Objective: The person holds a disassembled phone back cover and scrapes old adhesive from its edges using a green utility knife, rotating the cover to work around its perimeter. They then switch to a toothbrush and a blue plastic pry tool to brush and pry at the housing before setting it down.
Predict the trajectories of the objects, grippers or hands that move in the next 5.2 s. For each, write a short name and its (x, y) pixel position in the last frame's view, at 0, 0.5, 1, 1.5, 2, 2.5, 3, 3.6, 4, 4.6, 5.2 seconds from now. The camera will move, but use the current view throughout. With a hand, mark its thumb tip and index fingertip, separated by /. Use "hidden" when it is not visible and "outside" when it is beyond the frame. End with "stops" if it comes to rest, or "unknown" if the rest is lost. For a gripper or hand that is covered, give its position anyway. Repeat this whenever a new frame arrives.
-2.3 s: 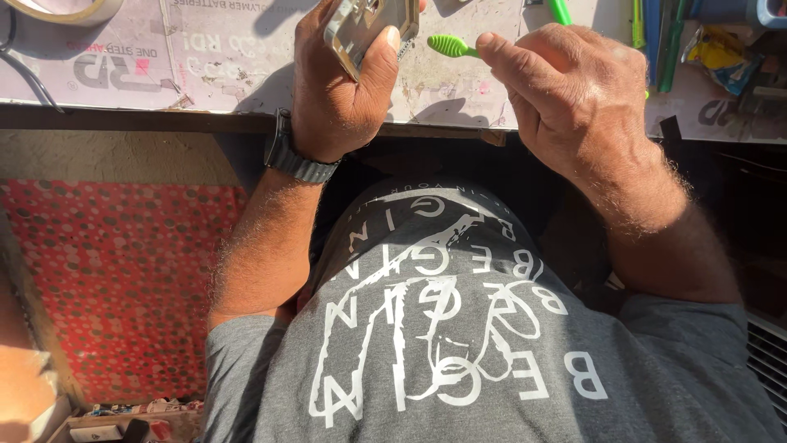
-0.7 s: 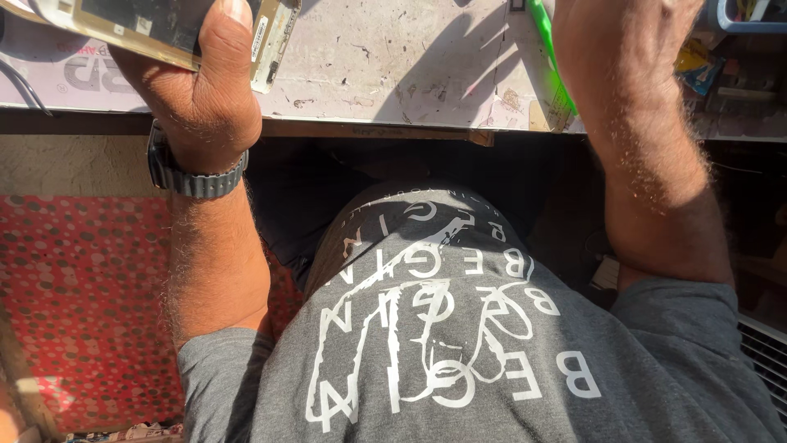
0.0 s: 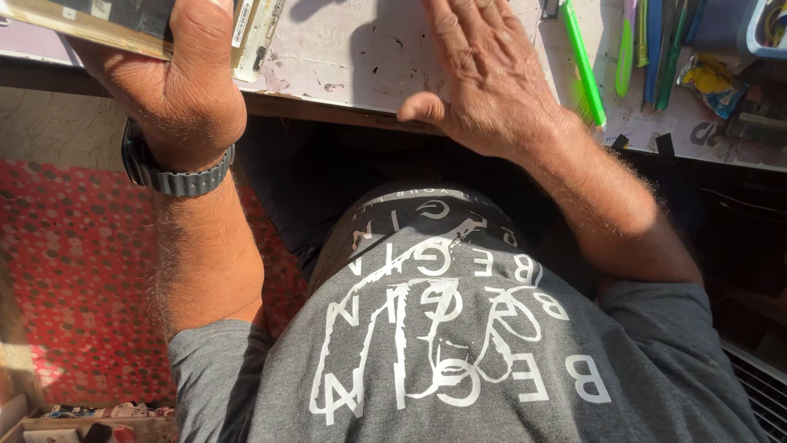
gold phone back cover: (141, 22) outside outside outside outside outside outside outside outside outside outside
green and purple toothbrush: (626, 39) (626, 39) (536, 40) (445, 41) (454, 23) (434, 43) outside (601, 7) stops
blue toothbrush: hidden hidden hidden hidden hidden hidden hidden hidden (488, 23) (473, 21) (427, 19)
left hand: (197, 8)/outside outside outside outside outside outside outside (372, 7)/outside (374, 13)/outside outside outside
right hand: (371, 147)/outside (437, 134)/(431, 94) outside (488, 69)/(461, 42) (497, 58)/(466, 41) (484, 54)/(450, 43) outside outside (512, 46)/(512, 11) (496, 36)/(456, 18) (489, 4)/(452, 4)

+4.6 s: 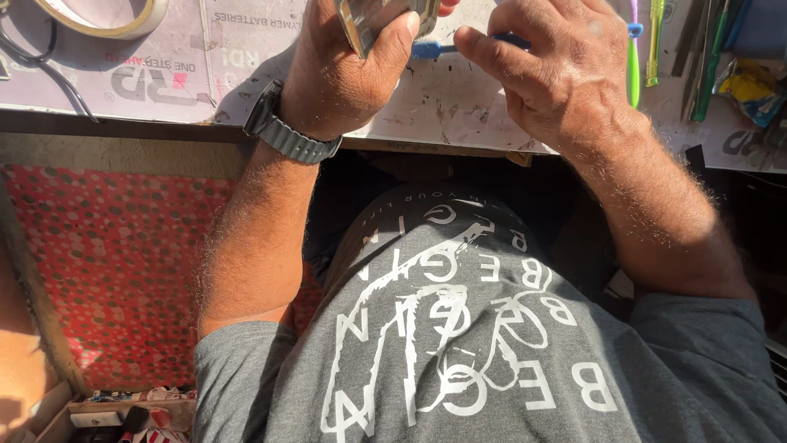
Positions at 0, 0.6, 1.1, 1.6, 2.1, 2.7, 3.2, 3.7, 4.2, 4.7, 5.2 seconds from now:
gold phone back cover: (381, 16) (376, 9) (377, 9) (377, 8) (379, 2) (379, 11) (381, 15) (383, 19) (385, 22) outside outside
blue toothbrush: (492, 43) (442, 39) (442, 40) (451, 33) (464, 28) (434, 44) (438, 43) (436, 46) (490, 47) (493, 53) (441, 35)
left hand: (402, 17)/(435, 16) (411, 6)/outside (409, 8)/outside stops
right hand: (516, 54)/(475, 44) (509, 19)/(469, 25) (519, 29)/(471, 25) (516, 16)/(475, 20) (502, 21)/(487, 21) (494, 29)/(474, 30) (493, 27)/(479, 27) (493, 27)/(481, 34) (509, 45)/(510, 41) (528, 66)/(514, 52) (501, 19)/(461, 15)

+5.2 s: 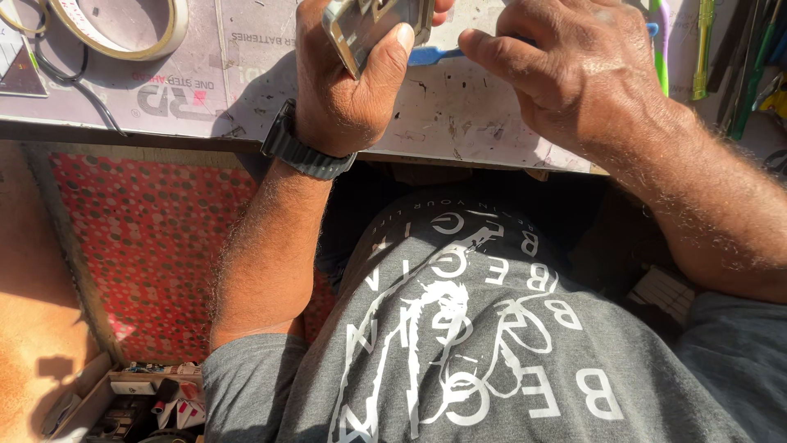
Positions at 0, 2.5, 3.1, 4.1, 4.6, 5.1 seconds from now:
gold phone back cover: (375, 22) (367, 56) (366, 94) (297, 96) (335, 100) (316, 85)
blue toothbrush: (455, 53) (469, 102) (411, 133) (475, 82) (473, 82) (481, 85)
left hand: (402, 23)/(429, 3) (363, 30)/(381, 21) (349, 193)/(426, 67) (301, 203)/(333, 51) (329, 221)/(356, 39) (319, 196)/(352, 30)
right hand: (519, 36)/(476, 34) (484, 143)/(479, 111) (478, 122)/(424, 117) (529, 105)/(488, 91) (524, 107)/(486, 87) (500, 89)/(506, 72)

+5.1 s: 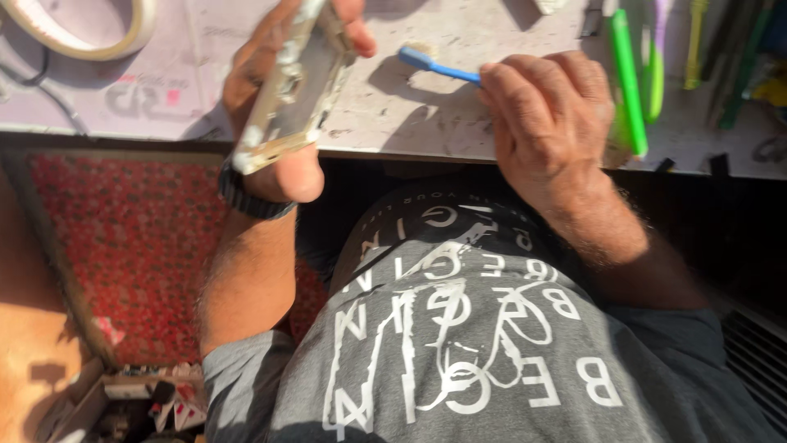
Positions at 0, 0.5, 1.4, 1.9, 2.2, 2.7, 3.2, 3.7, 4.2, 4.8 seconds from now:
gold phone back cover: (295, 84) (355, 63) (335, 76) (354, 66) stops
green utility knife: (628, 80) (628, 80) (464, 190) (468, 155) (462, 154) (461, 156) (462, 155) (464, 156) (464, 151) (461, 157)
left hand: (302, 201)/(331, 23) (389, 139)/outside (376, 65)/(379, 54) (382, 61)/(378, 1) (384, 60)/outside (379, 56)/outside (377, 58)/(387, 12) (376, 61)/(384, 21) (373, 60)/(377, 20) (377, 59)/(387, 36)

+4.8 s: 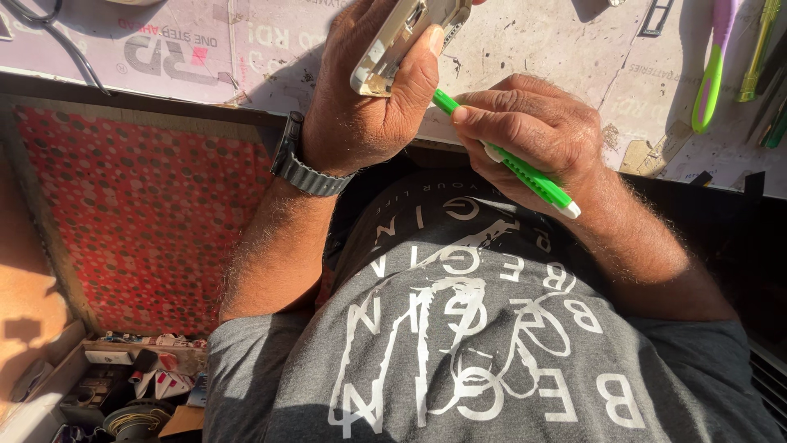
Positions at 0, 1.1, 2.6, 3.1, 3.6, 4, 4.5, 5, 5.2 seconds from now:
gold phone back cover: (406, 37) (389, 34) (389, 33) (387, 33) (384, 31) (384, 31) (393, 34) stops
green utility knife: (504, 151) (510, 144) (515, 144) (514, 146) (514, 144) (516, 148) (516, 145) stops
left hand: (433, 35)/(449, 10) (423, 34)/(432, 19) (425, 35)/(429, 20) (426, 39)/(428, 19) (425, 35)/(426, 21) (425, 33)/(427, 19) (425, 35)/(424, 7) stops

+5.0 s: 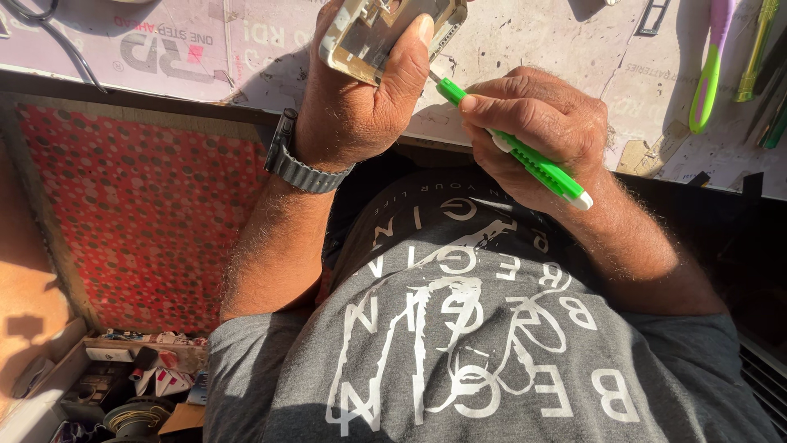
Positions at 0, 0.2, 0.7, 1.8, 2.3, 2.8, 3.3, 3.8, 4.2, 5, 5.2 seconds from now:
gold phone back cover: (387, 31) (387, 32) (387, 33) outside outside (376, 21) (385, 138) (380, 126) (353, 101) (360, 118) (346, 114)
blue toothbrush: hidden hidden hidden hidden hidden hidden (520, 81) (517, 89) (505, 66) (433, 159) (427, 142)
green utility knife: (512, 141) (512, 139) (508, 138) (597, 105) (575, 104) stops
left hand: (421, 34)/(420, 7) (423, 36)/(423, 9) (422, 37)/(420, 13) (405, 18)/outside (396, 17)/outside (409, 21)/(412, 14) (335, 187)/(468, 90) (287, 156)/(453, 57) (250, 133)/(438, 49) (253, 145)/(419, 59) (251, 164)/(411, 69)
right hand: (460, 111)/(465, 107) (463, 113)/(467, 106) (459, 117)/(466, 100) (575, 67)/(557, 51) unknown

